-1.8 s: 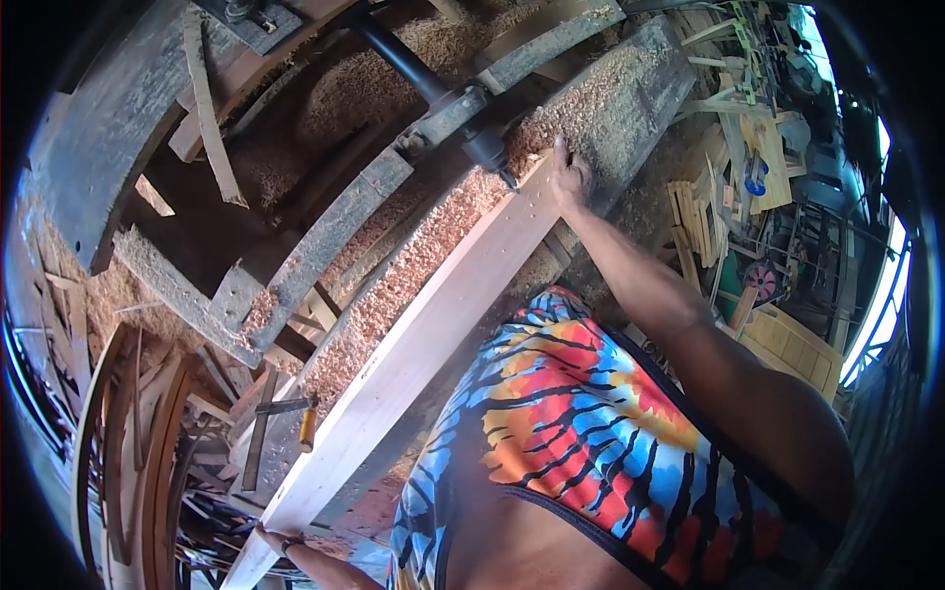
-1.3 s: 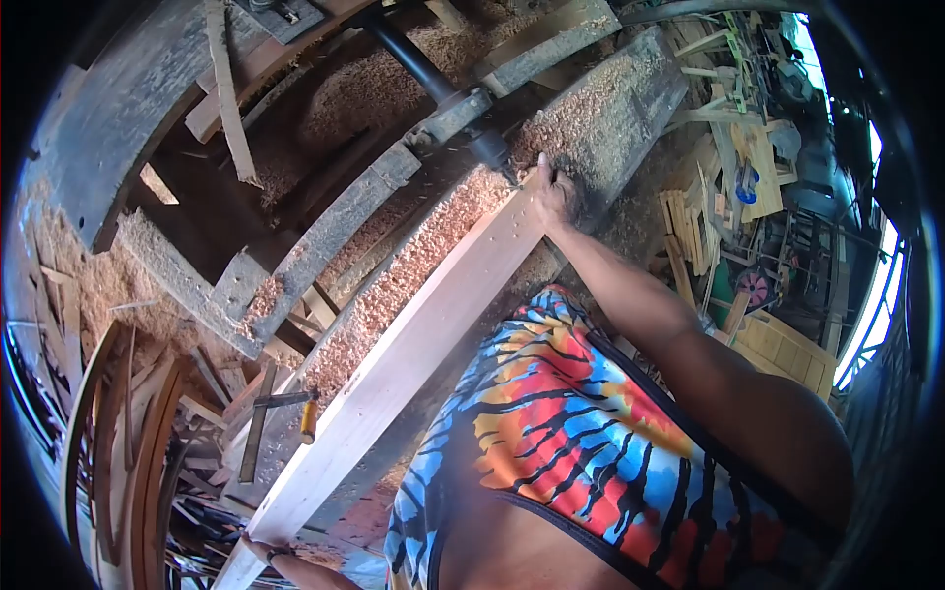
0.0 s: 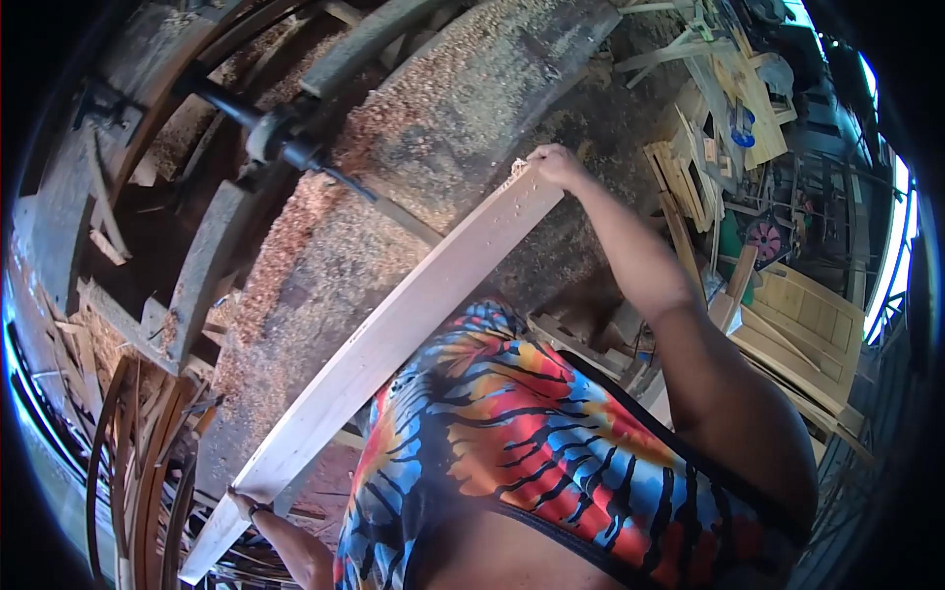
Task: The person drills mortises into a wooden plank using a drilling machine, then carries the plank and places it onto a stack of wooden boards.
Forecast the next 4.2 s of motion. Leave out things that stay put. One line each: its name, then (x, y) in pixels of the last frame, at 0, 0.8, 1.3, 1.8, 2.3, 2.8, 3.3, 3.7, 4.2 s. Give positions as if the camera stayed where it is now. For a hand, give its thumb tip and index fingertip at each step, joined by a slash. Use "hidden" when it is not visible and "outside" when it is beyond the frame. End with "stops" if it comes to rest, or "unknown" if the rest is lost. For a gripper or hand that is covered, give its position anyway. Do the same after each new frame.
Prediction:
long pale wooden plank with mortises: (369, 354) (418, 329) (446, 306) (441, 310) (390, 338) (403, 381) (430, 384) (512, 330) (519, 348)
left hand: (224, 481)/(246, 491) (260, 436)/(280, 451) (258, 435)/(282, 449) (246, 394)/(268, 413) (210, 345)/(223, 352) (220, 326)/(222, 322) (227, 326)/(224, 317) (249, 340)/(236, 324) (335, 396)/(301, 376)
right hand: (529, 160)/(526, 158) (597, 123)/(592, 128) (581, 147)/(584, 144) (597, 157)/(615, 147) (486, 276)/(473, 276) (492, 364)/(480, 344) (528, 335)/(531, 325) (581, 308)/(554, 293) (554, 280)/(526, 276)

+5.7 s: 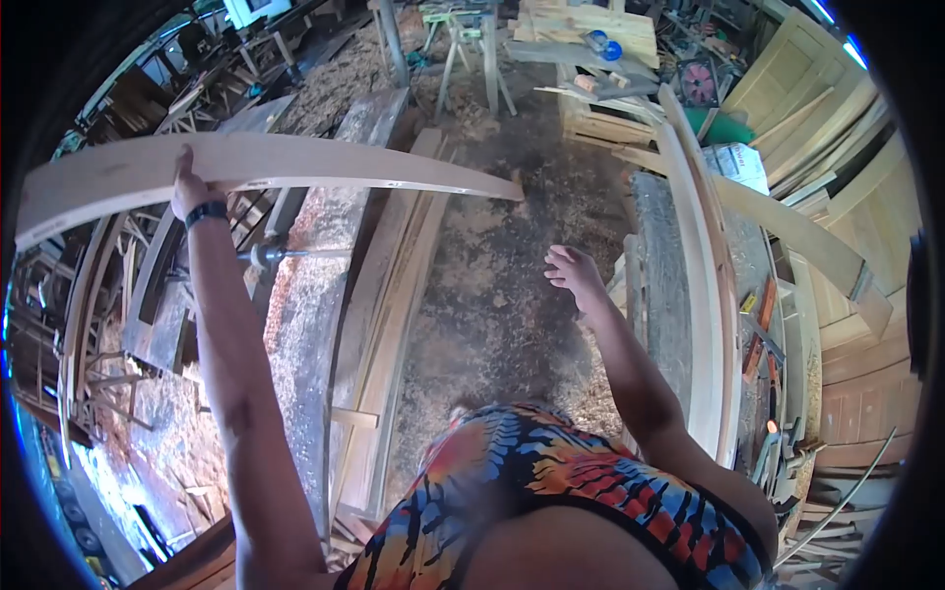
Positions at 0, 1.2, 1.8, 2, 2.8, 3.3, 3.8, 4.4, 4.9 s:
long pale wooden plank with mortises: (236, 159) (748, 118) (661, 213) (648, 241) (742, 207) (750, 240) (730, 297) (756, 249) (745, 245)
left hand: (188, 143)/(189, 155) (794, 74)/(780, 37) (585, 188)/(600, 215) (583, 192)/(596, 216) (722, 145)/(740, 166) (732, 179)/(744, 203) (751, 223)/(743, 235) (756, 226)/(754, 213) (724, 210)/(732, 197)

